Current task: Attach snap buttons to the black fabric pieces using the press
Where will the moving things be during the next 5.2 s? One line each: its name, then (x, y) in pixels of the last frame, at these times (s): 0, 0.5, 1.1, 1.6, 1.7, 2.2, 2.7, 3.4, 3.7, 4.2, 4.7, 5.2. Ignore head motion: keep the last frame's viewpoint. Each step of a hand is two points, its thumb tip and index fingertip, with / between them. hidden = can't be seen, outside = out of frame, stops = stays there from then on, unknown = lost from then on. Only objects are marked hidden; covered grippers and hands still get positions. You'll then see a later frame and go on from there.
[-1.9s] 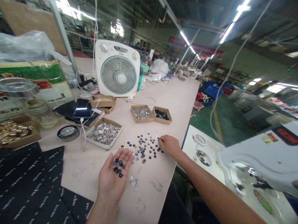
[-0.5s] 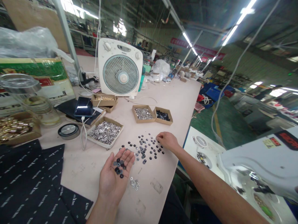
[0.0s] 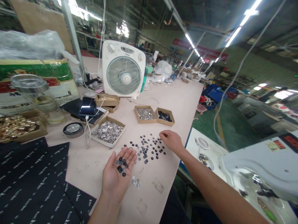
left hand: (117, 153)/(125, 148) (119, 152)/(125, 148) (120, 153)/(125, 152) (120, 153)/(129, 150) (120, 152)/(131, 149) (120, 152)/(133, 150) (120, 152)/(133, 150) (114, 152)/(125, 148) stops
right hand: (162, 134)/(160, 137) (125, 159)/(122, 159) (124, 161)/(122, 161) (124, 164)/(123, 165) (128, 161)/(126, 161) (162, 137)/(163, 139) (160, 138)/(161, 139) (158, 136)/(158, 138) (156, 137)/(157, 139) (156, 137)/(157, 140) (156, 135)/(159, 139) (142, 117)/(141, 116)

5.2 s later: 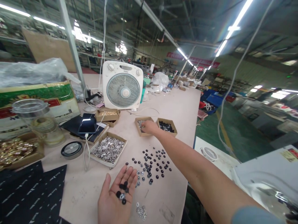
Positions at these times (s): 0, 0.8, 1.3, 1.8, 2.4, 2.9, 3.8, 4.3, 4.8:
right hand: (143, 130)/(142, 128) (134, 146)/(132, 145) (138, 146)/(137, 148) (140, 144)/(141, 147) (137, 149)/(137, 149) (141, 148)/(140, 149) (138, 146)/(141, 149) (138, 147)/(140, 146) (165, 144)/(167, 146)

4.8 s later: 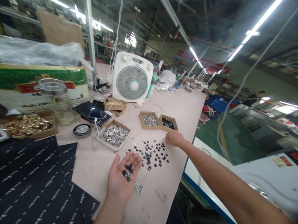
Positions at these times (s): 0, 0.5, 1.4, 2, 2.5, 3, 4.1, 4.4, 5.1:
right hand: (167, 138)/(168, 140) (166, 140)/(166, 143) (167, 142)/(167, 144) (166, 145)/(167, 145) (165, 143)/(167, 146) (164, 143)/(167, 144) (167, 143)/(169, 145) (161, 139)/(163, 141) (146, 136)/(149, 138)

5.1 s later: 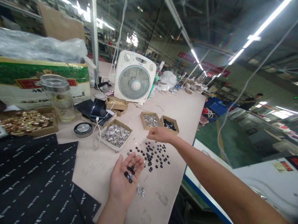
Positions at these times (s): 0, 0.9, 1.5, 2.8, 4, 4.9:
right hand: (148, 137)/(151, 139) (164, 139)/(165, 142) (147, 138)/(149, 140) (138, 138)/(137, 138) (126, 152)/(125, 156) (120, 152)/(121, 152)

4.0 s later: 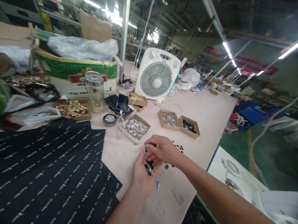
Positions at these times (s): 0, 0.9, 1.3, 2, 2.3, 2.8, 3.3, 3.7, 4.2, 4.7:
small silver snap part: (147, 150) hidden hidden (148, 145) (145, 144) (144, 145) (143, 126) hidden hidden hidden
right hand: (146, 146)/(145, 149) (139, 145)/(140, 145) (140, 139)/(139, 140) (149, 146)/(150, 145) (146, 147)/(146, 142) (144, 147)/(143, 140) (144, 128)/(143, 127) (153, 166)/(150, 165) (149, 171)/(146, 169) (149, 171)/(147, 173)

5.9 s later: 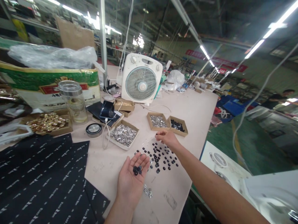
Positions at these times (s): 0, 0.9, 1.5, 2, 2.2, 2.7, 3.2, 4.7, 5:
right hand: (156, 136)/(157, 135) (153, 139)/(154, 139) (153, 139)/(154, 139) (154, 139)/(155, 140) (154, 139)/(155, 141) (154, 136)/(154, 139) (153, 137)/(153, 139) (147, 139)/(145, 139) (147, 139)/(147, 138)

